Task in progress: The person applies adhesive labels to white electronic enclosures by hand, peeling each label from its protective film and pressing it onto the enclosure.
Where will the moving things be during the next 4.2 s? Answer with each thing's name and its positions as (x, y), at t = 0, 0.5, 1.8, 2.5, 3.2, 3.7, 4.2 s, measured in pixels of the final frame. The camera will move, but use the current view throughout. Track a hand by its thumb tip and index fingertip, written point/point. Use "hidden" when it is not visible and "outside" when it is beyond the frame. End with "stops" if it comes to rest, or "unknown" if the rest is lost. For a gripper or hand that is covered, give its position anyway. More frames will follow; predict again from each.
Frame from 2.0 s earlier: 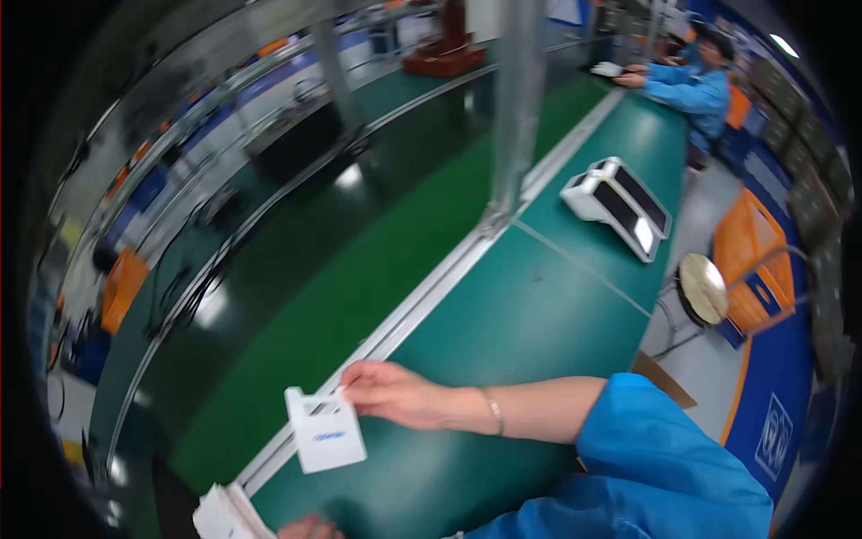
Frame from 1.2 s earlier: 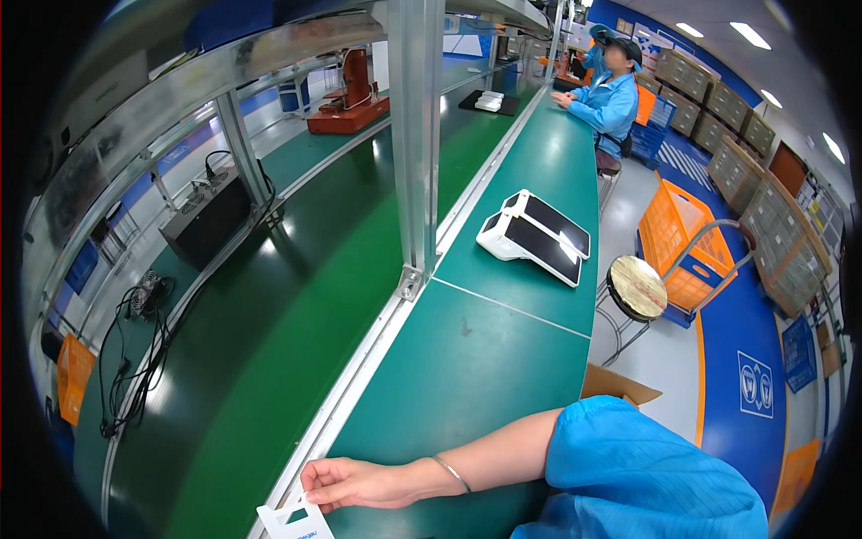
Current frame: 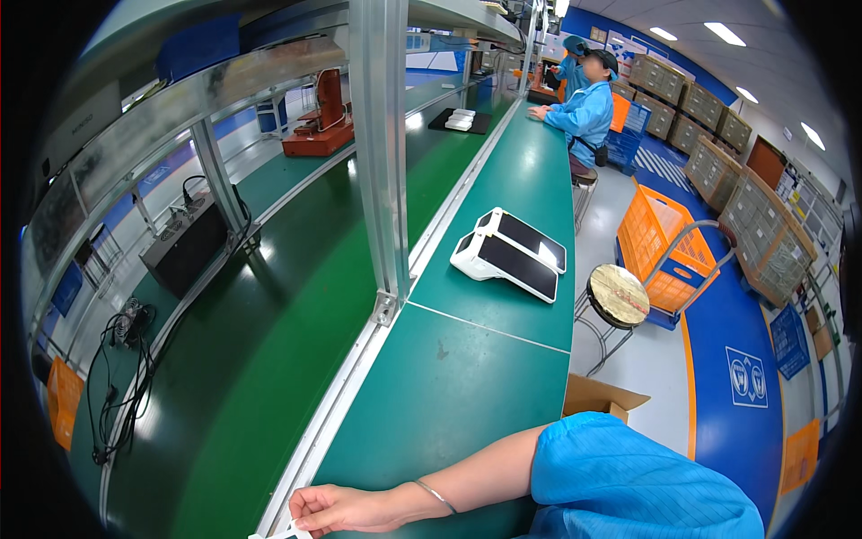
white "network" adhesive label: (287, 535) outside (314, 535) (308, 506) (309, 525) (317, 536) (315, 536)
right hand: (300, 524)/(296, 523) (299, 523)/(299, 522) (314, 504)/(312, 499) (310, 482)/(310, 478) (311, 488)/(313, 485) (313, 498)/(313, 495) (311, 497)/(312, 496)

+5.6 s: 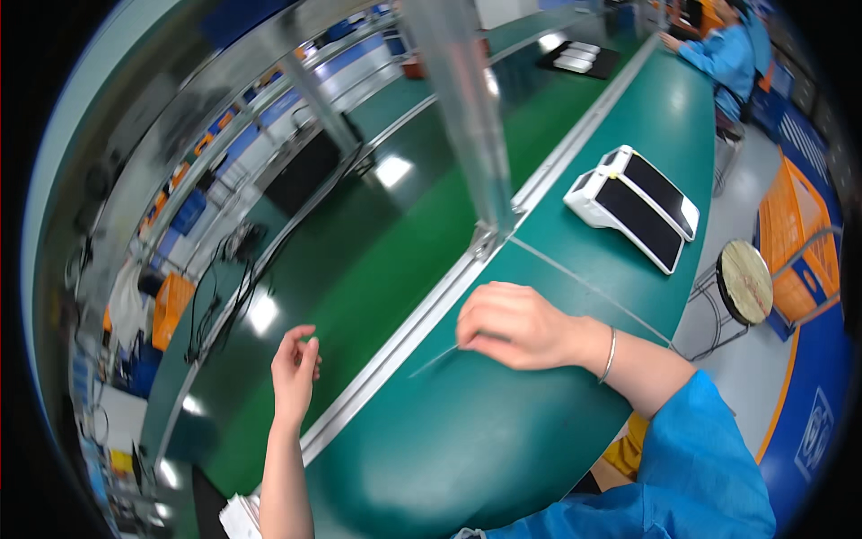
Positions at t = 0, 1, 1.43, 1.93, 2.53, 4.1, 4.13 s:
white "network" adhesive label: (436, 360) (466, 298) (387, 420) (390, 430) stops
left hand: (312, 341)/(308, 329) (484, 526)/(486, 508) (491, 531)/(502, 507) (483, 528)/(496, 507) unknown
right hand: (467, 346)/(467, 341) (503, 283)/(500, 280) (395, 402)/(396, 398) (391, 408)/(399, 401) (387, 405)/(393, 400) stops

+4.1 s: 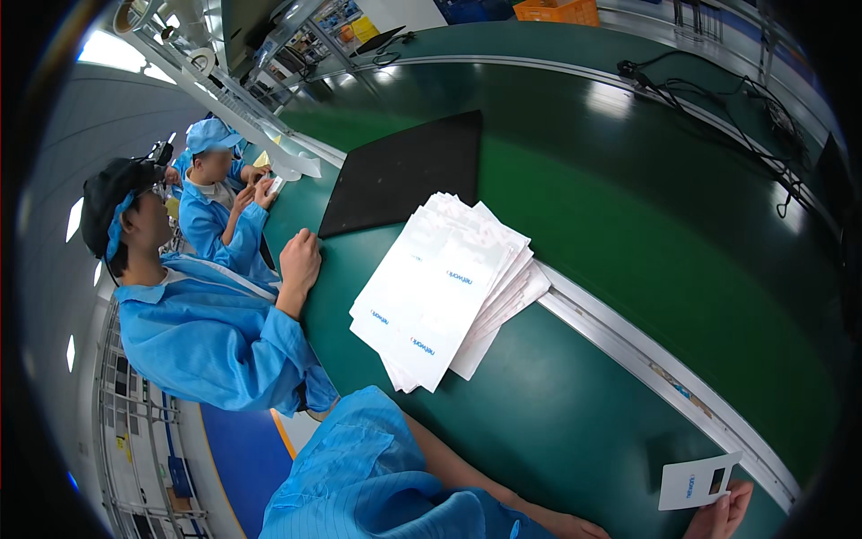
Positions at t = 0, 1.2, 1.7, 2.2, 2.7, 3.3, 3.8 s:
white "network" adhesive label: (696, 482) (691, 457) (745, 436) (736, 536) hidden hidden hidden
left hand: outside outside outside (739, 405)/(739, 408) (752, 421)/(768, 403) (771, 447)/(792, 424) unknown
right hand: (728, 495)/(730, 497) (724, 475)/(727, 475) (758, 467)/(760, 463) unknown

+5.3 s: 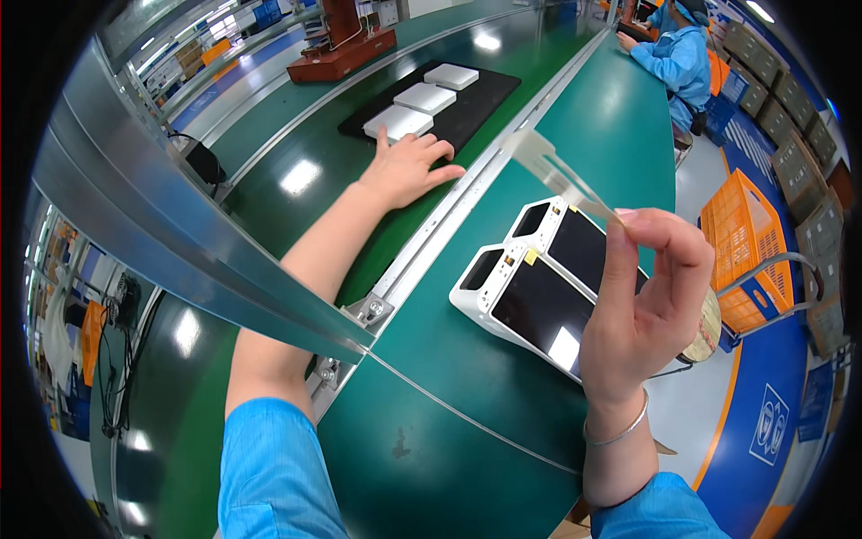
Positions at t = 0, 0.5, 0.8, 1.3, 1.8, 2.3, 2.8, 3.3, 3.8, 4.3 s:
white "network" adhesive label: (555, 171) (498, 214) (524, 187) (563, 148) (314, 502) outside (174, 512) outside (310, 530) (297, 496)
black foam mat: (431, 109) (418, 110) (354, 173) (211, 443) outside outside outside outside outside outside
white square enclosure: (399, 124) (373, 128) (287, 234) (188, 479) outside outside outside outside outside outside
white square enclosure: (424, 98) (406, 102) (320, 169) (191, 441) outside outside outside outside outside outside
white square enclosure: (451, 77) (440, 79) (391, 142) (188, 420) outside outside outside outside outside outside
left hand: (456, 176)/(444, 157) (405, 157)/(393, 155) (262, 239)/(257, 231) (243, 495)/(236, 498) outside outside/(197, 537) outside outside outside outside
right hand: (610, 227)/(635, 228) (559, 257)/(591, 262) (583, 245)/(600, 249) (627, 215)/(635, 205) (347, 522)/(335, 505) outside (178, 501)/(173, 485) outside outside/(314, 530) (305, 500)/(295, 489)

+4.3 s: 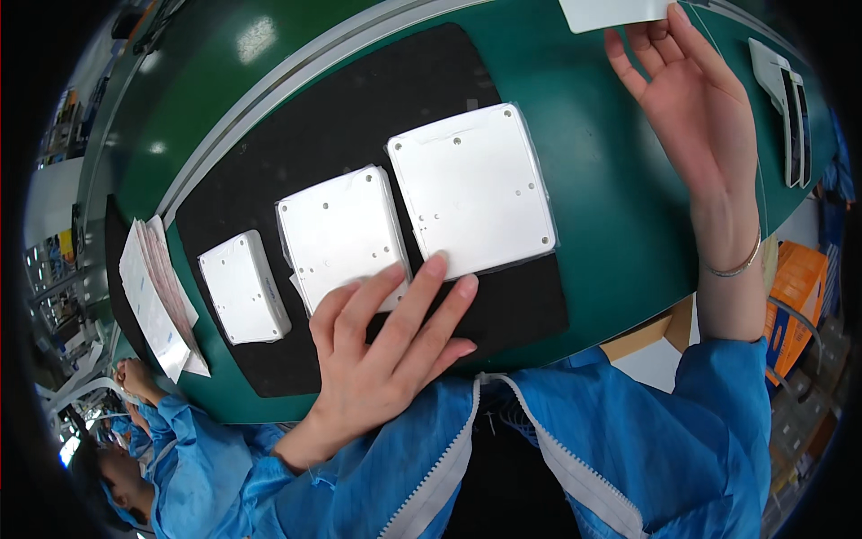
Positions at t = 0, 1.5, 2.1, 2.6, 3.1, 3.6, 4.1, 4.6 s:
white "network" adhesive label: (613, 9) outside (515, 102) (479, 182) (478, 193) (518, 147) (550, 88) (535, 101)
left hand: (467, 347)/(453, 285) (488, 123)/(451, 114) (306, 87)/(327, 78) (438, 332)/(428, 280) (430, 335)/(430, 299) (424, 319)/(425, 276) (422, 292)/(423, 255) (429, 290)/(419, 260)
right hand: (683, 10)/outside outside (622, 24)/(602, 32) (543, 78)/(547, 77) (530, 106)/(541, 104) (576, 60)/(579, 69) (622, 13)/(625, 29) (618, 20)/(616, 34)

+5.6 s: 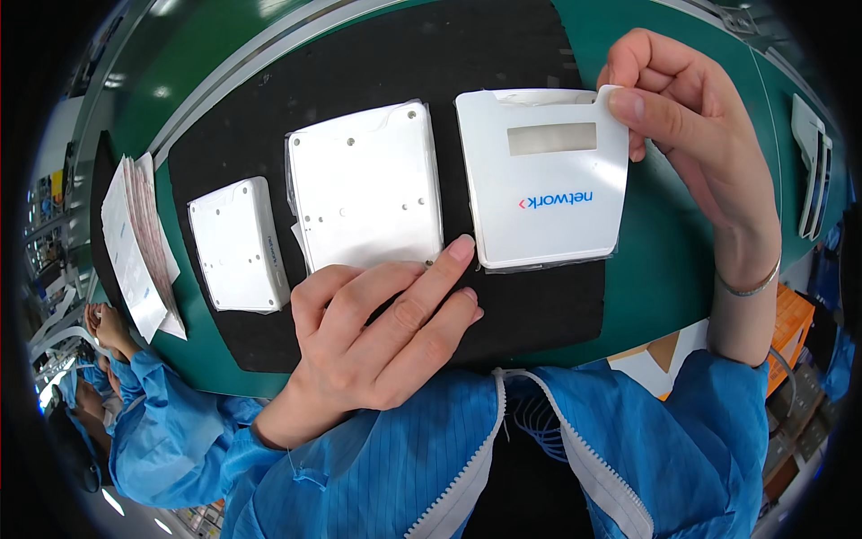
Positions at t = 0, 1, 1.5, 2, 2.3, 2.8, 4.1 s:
white "network" adhesive label: (545, 181) (538, 175) (545, 178) (545, 181) (547, 171) (563, 162) (546, 180)
left hand: (460, 312)/(452, 295) (455, 313)/(470, 270) (449, 320)/(453, 292) (444, 320)/(456, 291) stops
right hand: (612, 99)/(615, 100) (596, 103)/(605, 102) (613, 109)/(621, 110) (613, 109)/(619, 111) (623, 96)/(628, 105) (644, 87)/(652, 100) (619, 101)/(629, 110)

